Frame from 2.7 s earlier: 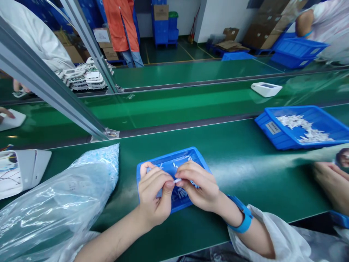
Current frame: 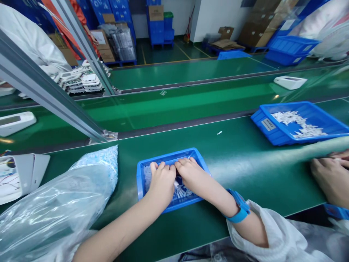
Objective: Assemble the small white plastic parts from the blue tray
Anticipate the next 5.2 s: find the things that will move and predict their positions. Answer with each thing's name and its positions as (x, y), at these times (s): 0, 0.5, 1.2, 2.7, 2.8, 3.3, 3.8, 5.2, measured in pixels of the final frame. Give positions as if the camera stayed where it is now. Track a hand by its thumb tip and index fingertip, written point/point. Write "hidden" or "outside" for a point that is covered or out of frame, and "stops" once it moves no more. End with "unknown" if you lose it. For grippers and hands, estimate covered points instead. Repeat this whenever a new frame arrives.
small white plastic part: hidden hidden (176, 167) (174, 169) (174, 168) (176, 173) (177, 173) (202, 147)
left hand: (172, 173)/(174, 178) (171, 171)/(175, 174) (175, 162)/(174, 178) (171, 165)/(175, 176) (171, 166)/(174, 176) (172, 170)/(177, 183) (173, 171)/(179, 181) (173, 167)/(176, 172)
right hand: (184, 170)/(176, 172) (185, 170)/(178, 171) (179, 167)/(179, 172) (177, 168)/(178, 175) (179, 169)/(178, 175) (180, 173)/(181, 182) (181, 173)/(180, 183) (205, 148)/(205, 152)

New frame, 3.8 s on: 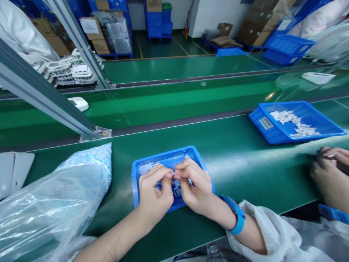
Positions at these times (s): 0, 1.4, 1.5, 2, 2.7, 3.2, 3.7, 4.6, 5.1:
small white plastic part: (174, 173) (200, 146) (216, 145) (225, 142) (225, 142) hidden hidden hidden hidden
left hand: (170, 171)/(176, 181) (170, 166)/(172, 171) (167, 167)/(171, 166) (161, 183)/(165, 185) (160, 185)/(166, 191) (172, 166)/(173, 166) (159, 173)/(167, 173) (180, 164)/(178, 176) (177, 168)/(176, 177)
right hand: (179, 173)/(177, 183) (203, 146)/(203, 150) (218, 144)/(214, 144) (181, 180)/(176, 184) (175, 175)/(172, 180) (175, 165)/(172, 167) (176, 166)/(175, 171) (181, 161)/(188, 170) (178, 165)/(186, 174)

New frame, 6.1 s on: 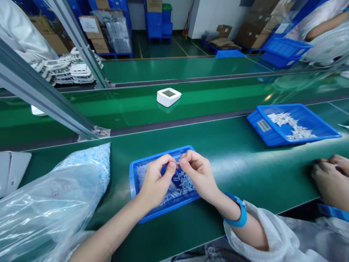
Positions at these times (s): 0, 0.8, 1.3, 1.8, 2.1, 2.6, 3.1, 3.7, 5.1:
small white plastic part: (178, 163) (177, 172) (178, 171) (180, 169) (182, 173) (179, 175) (177, 167) (178, 167) hidden
left hand: (175, 161)/(176, 171) (175, 169)/(174, 183) (173, 171)/(175, 186) (176, 168)/(179, 178) (180, 173)/(181, 184) (178, 174)/(181, 186) (174, 166)/(177, 180) (177, 168)/(179, 178) (177, 172)/(178, 179)
right hand: (179, 159)/(183, 168) (180, 172)/(184, 181) (179, 169)/(185, 177) (183, 167)/(184, 174) (182, 174)/(181, 177) (181, 177)/(184, 189) (180, 161)/(185, 174) (179, 163)/(185, 173) (204, 144)/(199, 145)

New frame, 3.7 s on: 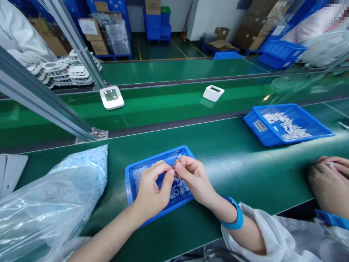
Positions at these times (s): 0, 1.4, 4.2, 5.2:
left hand: (174, 170)/(176, 180) (174, 174)/(175, 180) (147, 202)/(153, 197) unknown
right hand: (175, 165)/(181, 174) (200, 145)/(195, 146) unknown

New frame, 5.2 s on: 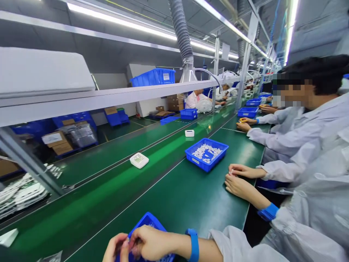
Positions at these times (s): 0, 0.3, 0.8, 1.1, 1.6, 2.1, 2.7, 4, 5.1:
small white plastic part: hidden hidden hidden hidden hidden (126, 252) (127, 252) (131, 261) (132, 255)
right hand: (136, 255)/(131, 256) (126, 254)/(128, 253) unknown

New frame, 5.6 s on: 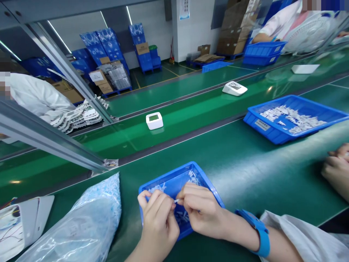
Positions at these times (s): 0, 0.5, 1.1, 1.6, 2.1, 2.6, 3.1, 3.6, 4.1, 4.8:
small white plastic part: (177, 201) (178, 202) (182, 204) hidden hidden hidden hidden (229, 137) (229, 137) hidden
left hand: (168, 203)/(174, 213) (169, 202)/(176, 211) (174, 205)/(183, 208) (171, 206)/(181, 219) (177, 204)/(184, 205) (177, 201)/(184, 199) (171, 195)/(175, 188) (170, 197)/(176, 192) (166, 202)/(170, 204) (164, 199)/(171, 203)
right hand: (187, 202)/(193, 220) (189, 201)/(195, 219) (177, 190)/(192, 211) (177, 190)/(187, 215) (176, 186)/(195, 207) (175, 183)/(190, 205) (223, 143)/(226, 138) (185, 198)/(183, 199) (177, 209)/(177, 214) (177, 216)/(177, 216)

